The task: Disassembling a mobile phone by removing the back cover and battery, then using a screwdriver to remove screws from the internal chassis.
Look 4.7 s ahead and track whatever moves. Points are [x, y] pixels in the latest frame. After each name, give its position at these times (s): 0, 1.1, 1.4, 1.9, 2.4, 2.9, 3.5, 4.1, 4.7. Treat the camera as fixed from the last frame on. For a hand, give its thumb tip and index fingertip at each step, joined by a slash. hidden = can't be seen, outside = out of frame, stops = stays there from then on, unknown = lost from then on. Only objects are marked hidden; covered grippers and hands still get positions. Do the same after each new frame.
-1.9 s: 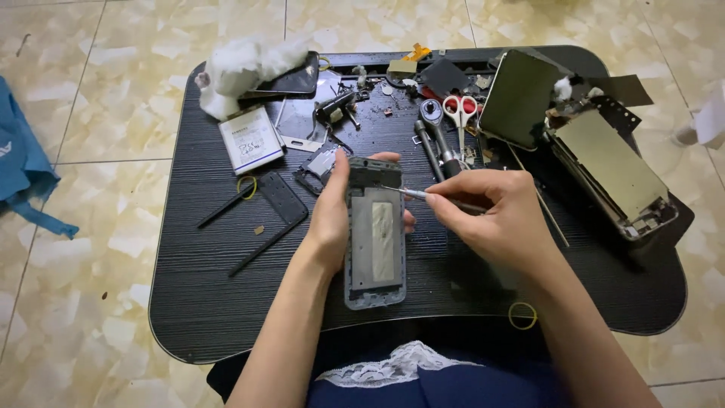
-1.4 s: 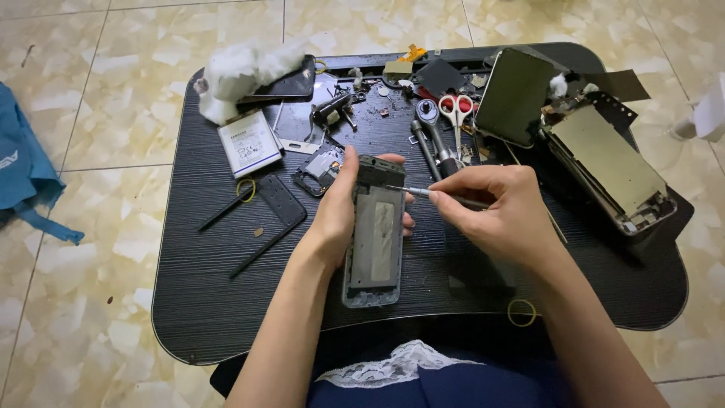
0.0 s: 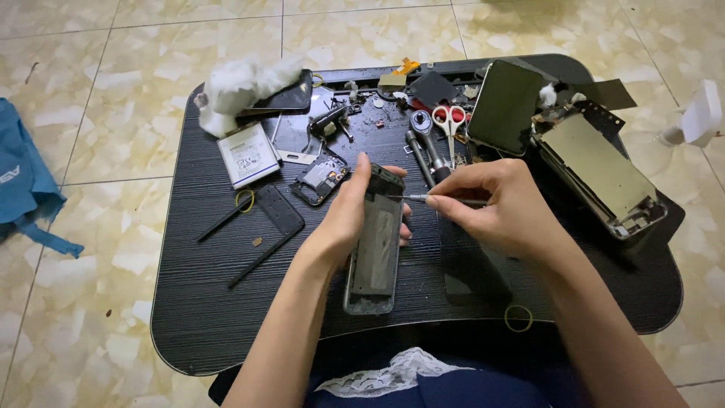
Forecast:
opened grey phone chassis: [375, 240] [353, 233] [342, 233] [342, 245] [336, 240] [334, 240] [338, 247] stops
small silver precision screwdriver: [437, 199] [426, 200] [422, 201] [422, 206] [416, 207] stops
left hand: [358, 152]/[402, 176] [360, 145]/[388, 177] [355, 142]/[382, 177] [356, 155]/[379, 190] [354, 148]/[374, 184] [353, 147]/[372, 181] [355, 156]/[374, 190] stops
right hand: [442, 204]/[433, 202] [425, 193]/[423, 217] [418, 201]/[418, 213] [421, 194]/[425, 219] [407, 203]/[410, 217] [408, 208]/[411, 221] [409, 205]/[412, 219] [408, 199]/[415, 225] [405, 204]/[415, 227]

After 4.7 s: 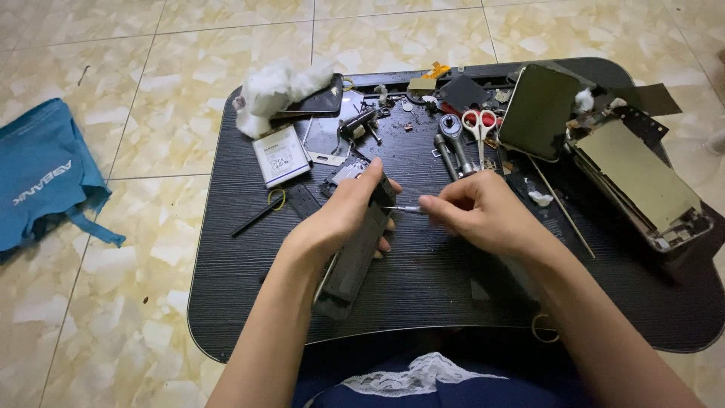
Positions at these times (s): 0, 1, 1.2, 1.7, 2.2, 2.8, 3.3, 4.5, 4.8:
opened grey phone chassis: [356, 247] [352, 243] [352, 243] [351, 246] [353, 244] [354, 242] [354, 240] [342, 227] [312, 215]
small silver precision screwdriver: [433, 211] [432, 211] [430, 210] [430, 212] [431, 211] [430, 209] [438, 185] [399, 155] [379, 101]
left hand: [378, 157]/[395, 191] [371, 155]/[390, 189] [372, 153]/[390, 189] [375, 156]/[389, 190] [372, 156]/[391, 189] [374, 154]/[393, 187] [358, 152]/[391, 182] [324, 136]/[369, 164] [276, 130]/[330, 147]
right hand: [425, 206]/[435, 229] [423, 197]/[431, 226] [424, 204]/[430, 232] [421, 208]/[431, 234] [425, 211]/[424, 221] [423, 213]/[419, 208] [420, 204]/[420, 200] [391, 176]/[391, 179] [377, 127]/[381, 127]

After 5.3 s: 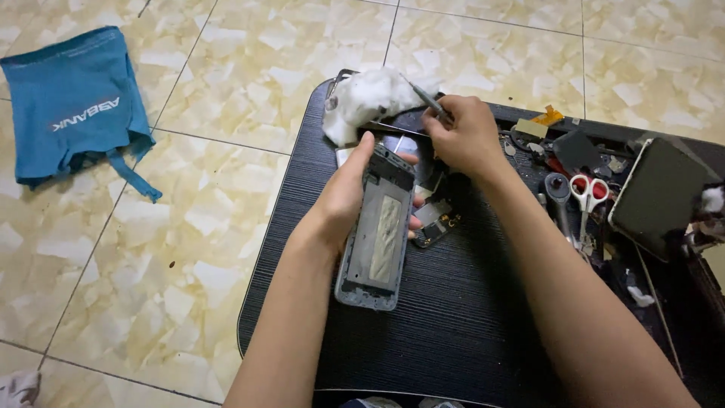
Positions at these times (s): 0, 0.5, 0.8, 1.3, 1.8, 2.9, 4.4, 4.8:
opened grey phone chassis: [377, 229] [410, 247] [443, 264] [459, 262] [453, 264] [434, 262] [418, 266] [418, 269]
small silver precision screwdriver: [428, 102] [485, 141] [526, 207] [538, 276] [539, 266] [544, 258] [531, 262] [523, 263]
left hand: [365, 133]/[414, 159] [409, 149]/[453, 177] [447, 168]/[494, 195] [462, 179]/[510, 193] [450, 176]/[508, 203] [458, 176]/[479, 216] [466, 190]/[463, 224] [471, 195]/[462, 226]
right hand: [429, 118]/[426, 119] [486, 147]/[475, 165] [538, 213]/[516, 221] [530, 280]/[526, 269] [535, 268]/[531, 256] [542, 263]/[532, 256] [536, 248]/[532, 285] [522, 246]/[523, 285]

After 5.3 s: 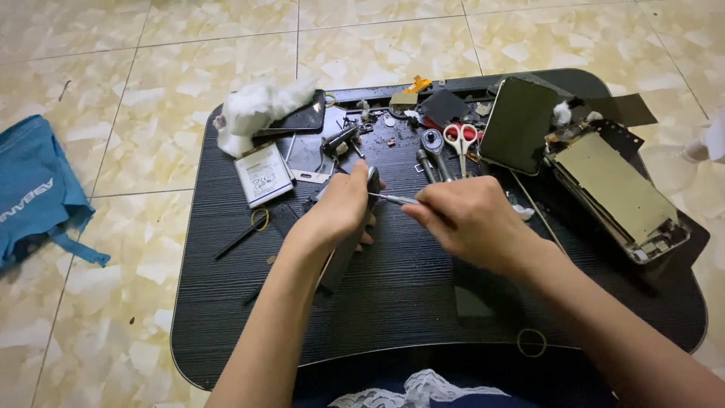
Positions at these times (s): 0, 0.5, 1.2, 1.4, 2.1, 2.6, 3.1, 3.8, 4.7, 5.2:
small silver precision screwdriver: [417, 203] [418, 202] [407, 199] [410, 199] [409, 197] [405, 199] [408, 202] [407, 204] stops
left hand: [360, 162]/[377, 194] [358, 162]/[382, 190] [355, 158]/[376, 186] [354, 157]/[378, 184] [355, 154]/[373, 187] [340, 153]/[379, 186] [333, 149]/[379, 185] [339, 150]/[382, 189] [339, 150]/[380, 189] [331, 149]/[377, 186]
right hand: [412, 204]/[422, 212] [413, 190]/[429, 223] [400, 195]/[411, 210] [407, 190]/[413, 216] [401, 204]/[407, 187] [398, 203]/[404, 204] [408, 203]/[403, 213] [399, 208]/[406, 211] [404, 200]/[403, 220] [401, 208]/[399, 207]

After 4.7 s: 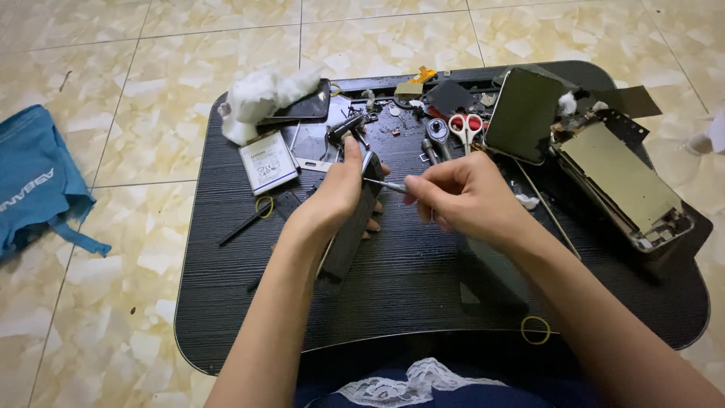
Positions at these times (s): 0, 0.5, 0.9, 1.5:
small silver precision screwdriver: [413, 192] [408, 191] [406, 192] [408, 173]
right hand: [410, 186]/[408, 205] [407, 194]/[405, 193] [404, 193]/[400, 192] [387, 184]/[380, 181]

